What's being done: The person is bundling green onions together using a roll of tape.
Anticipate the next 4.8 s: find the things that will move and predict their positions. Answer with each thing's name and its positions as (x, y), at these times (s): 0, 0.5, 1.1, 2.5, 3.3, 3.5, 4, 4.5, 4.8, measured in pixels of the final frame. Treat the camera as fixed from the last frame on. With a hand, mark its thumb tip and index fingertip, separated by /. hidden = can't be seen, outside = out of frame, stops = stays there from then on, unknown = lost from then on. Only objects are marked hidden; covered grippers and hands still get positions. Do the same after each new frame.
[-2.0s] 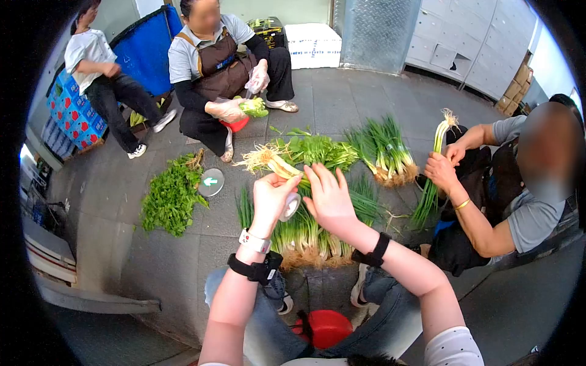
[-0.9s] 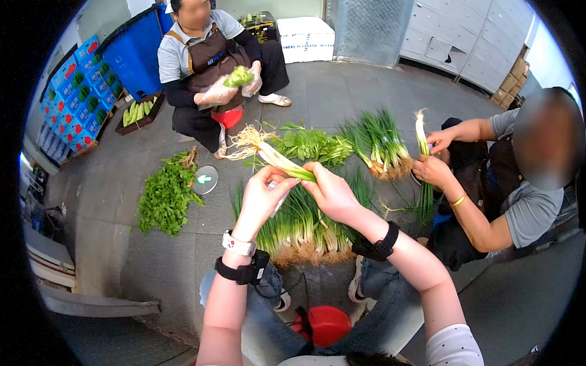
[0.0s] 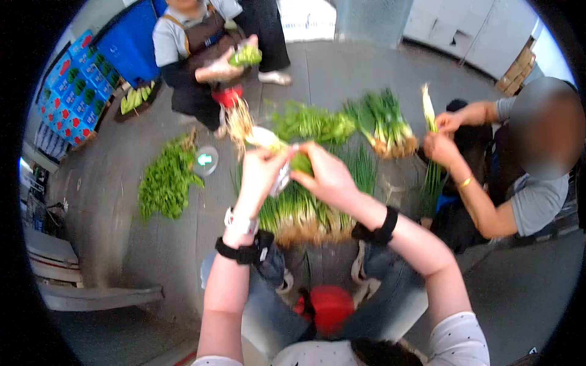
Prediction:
roll of clear tape: (280, 179) (286, 181) (283, 178) (290, 172) (285, 193) (286, 185) (288, 180) (281, 198) (283, 195)
bunch of green onions: (302, 165) (304, 160) (310, 158) (304, 144) (306, 177) (307, 165) (311, 153) (309, 170) (302, 172)
left hand: (290, 150)/(285, 159) (294, 149)/(290, 156) (295, 156)/(296, 142) (293, 148)/(295, 145) (298, 168)/(303, 165) (293, 152)/(292, 156) (295, 153)/(292, 138) (297, 168)/(302, 162) (298, 168)/(292, 169)
right hand: (294, 175)/(302, 150) (299, 170)/(303, 146) (306, 157)/(300, 153) (309, 158)/(309, 132) (310, 176)/(298, 172) (299, 191)/(310, 146) (306, 164)/(308, 147) (308, 182)/(297, 170) (296, 168)/(293, 155)

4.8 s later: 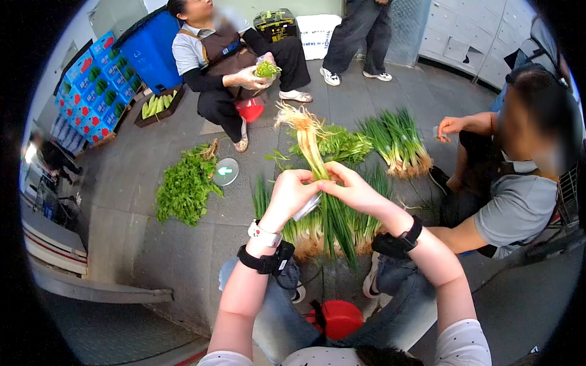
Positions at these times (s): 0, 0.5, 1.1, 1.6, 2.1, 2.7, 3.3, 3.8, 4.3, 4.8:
bunch of green onions: (325, 186) (332, 183) (341, 185) (313, 227) (385, 193) (367, 171) (366, 160) (390, 144) (390, 149) (390, 149)
left hand: (322, 182)/(316, 183) (331, 190)/(314, 185) (320, 188)/(315, 191) (319, 195)/(312, 199) (290, 209)/(289, 208) (302, 181)/(297, 187) (305, 180)/(300, 186) (299, 182)/(295, 185) (311, 188)/(310, 188) (333, 215)/(335, 186)
right hand: (321, 182)/(317, 171) (328, 177)/(323, 174) (333, 172)/(329, 176) (308, 211)/(299, 214) (382, 165)/(377, 168) (364, 149)/(359, 151) (367, 167)/(357, 161) (390, 149)/(389, 148) (332, 186)/(327, 188) (333, 211)/(332, 214)

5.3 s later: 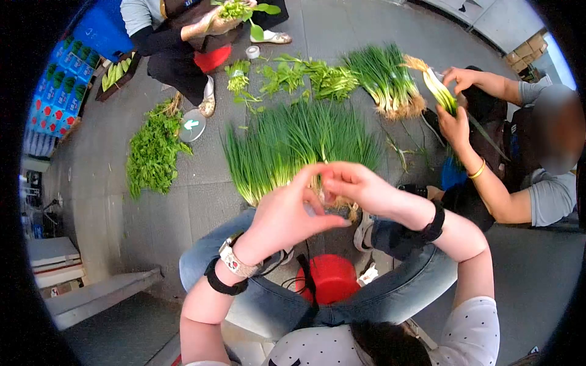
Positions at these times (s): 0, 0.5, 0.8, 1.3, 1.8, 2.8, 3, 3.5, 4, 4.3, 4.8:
roll of clear tape: (317, 194) (305, 197) (290, 197) (258, 183) (243, 179) (321, 172) (311, 158) (327, 165) (338, 173) (332, 174) (329, 173)
bunch of green onions: hidden hidden (332, 152) (314, 155) (326, 152) (311, 128) (312, 122) (318, 120) (331, 122) (315, 121) (313, 121)
left hand: (335, 211)/(327, 171) (310, 161)/(321, 181) (294, 152)/(305, 173) (251, 135)/(271, 148) (236, 128)/(256, 141) (310, 133)/(329, 135) (293, 113)/(313, 108) (331, 134)/(341, 130) (340, 139)/(353, 132) (318, 119)/(337, 128) (320, 120)/(336, 130)
right hand: (324, 183)/(326, 187) (327, 130)/(331, 129) (306, 114)/(311, 118) (304, 171)/(323, 163) (324, 169)/(328, 173) (341, 150)/(345, 139) (348, 145)/(349, 132) (332, 138)/(330, 124) (351, 128)/(352, 115) (341, 133)/(337, 113) (343, 136)/(335, 119)

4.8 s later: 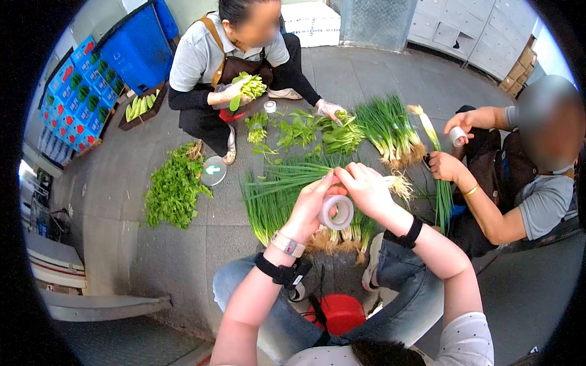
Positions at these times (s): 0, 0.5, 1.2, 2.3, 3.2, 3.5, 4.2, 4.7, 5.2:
roll of clear tape: (337, 212) (335, 208) (334, 206) (324, 206) (321, 207) (312, 207) (313, 204) (324, 212) (309, 210)
left hand: (330, 172)/(342, 179) (327, 169)/(339, 175) (334, 176)/(343, 173) (321, 179)/(332, 185) (326, 173)/(332, 173) (324, 181)/(330, 167) (325, 180)/(308, 191) (329, 172)/(327, 179) (323, 196)/(321, 188)
right hand: (347, 184)/(341, 171) (346, 177)/(339, 162) (340, 190)/(345, 173) (341, 188)/(331, 172) (339, 173)/(335, 171) (339, 175)/(329, 183) (332, 171)/(326, 173) (332, 171)/(328, 174) (336, 172)/(335, 180)

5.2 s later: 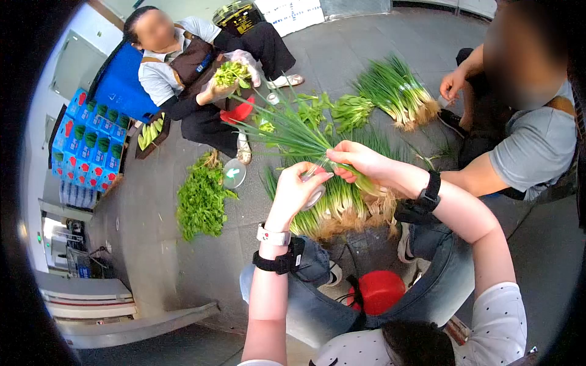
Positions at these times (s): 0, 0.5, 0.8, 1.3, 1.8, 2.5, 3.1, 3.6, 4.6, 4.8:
roll of clear tape: (313, 195) (312, 201) (308, 190) (303, 199) (293, 213) (313, 196) (307, 198) (310, 197) (308, 202) (314, 203)
bunch of green onions: (325, 154) (300, 176) (302, 159) (302, 161) (281, 187) (280, 178) (286, 171) (293, 174) (303, 178) (314, 172)
left hand: (324, 177)/(322, 170) (323, 183)/(323, 169) (315, 164)/(312, 158) (312, 168)/(316, 164) (304, 191)/(309, 166) (318, 164)/(309, 178) (317, 173)/(316, 166) (318, 170)/(319, 166) (322, 181)/(325, 186) (324, 184)/(325, 187)
right hand: (328, 151)/(332, 159) (324, 164)/(321, 180) (317, 163)/(321, 161) (321, 164)/(324, 164) (318, 177)/(308, 195) (313, 175)/(321, 164) (322, 153)/(322, 167) (324, 157)/(323, 174) (328, 169)/(327, 187) (318, 183)/(330, 192)

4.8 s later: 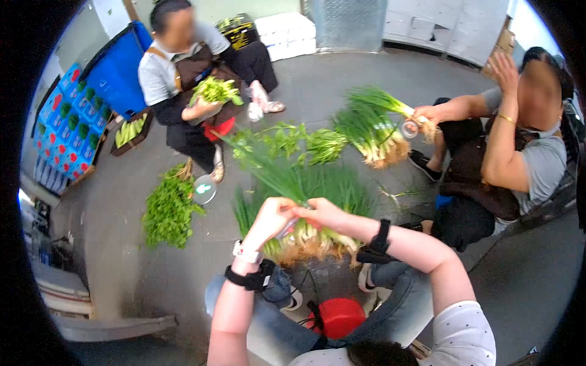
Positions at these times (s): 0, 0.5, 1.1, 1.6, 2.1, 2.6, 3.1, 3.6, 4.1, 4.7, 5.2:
roll of clear tape: (287, 226) (285, 225) (285, 226) (276, 235) (269, 242) (264, 222) (260, 222) (261, 246) (266, 243) (296, 241) (297, 239)
bunch of green onions: (298, 197) (298, 194) (298, 199) (286, 216) (322, 186) (363, 130) (360, 142) stops
handful of green onions: hidden hidden hidden hidden hidden (327, 210) (327, 210) (329, 215) (320, 224) (305, 210) (312, 208)
left hand: (298, 210)/(298, 212) (296, 205)/(296, 213) (295, 206)/(294, 212) (287, 206)/(277, 208) (281, 227)/(274, 230) (269, 206)/(271, 216) (258, 193)/(262, 208) (275, 207)/(259, 225) (285, 206)/(268, 224) (293, 208)/(311, 229) (292, 207)/(310, 225)
right hand: (293, 208)/(303, 217) (297, 201)/(302, 207) (300, 193)/(300, 206) (290, 237)/(293, 228) (318, 191)/(325, 194) (351, 139)/(362, 127) (319, 239)/(330, 238) (336, 232)/(338, 233) (327, 243)/(333, 245) (311, 237)/(311, 233) (309, 235)/(308, 231)

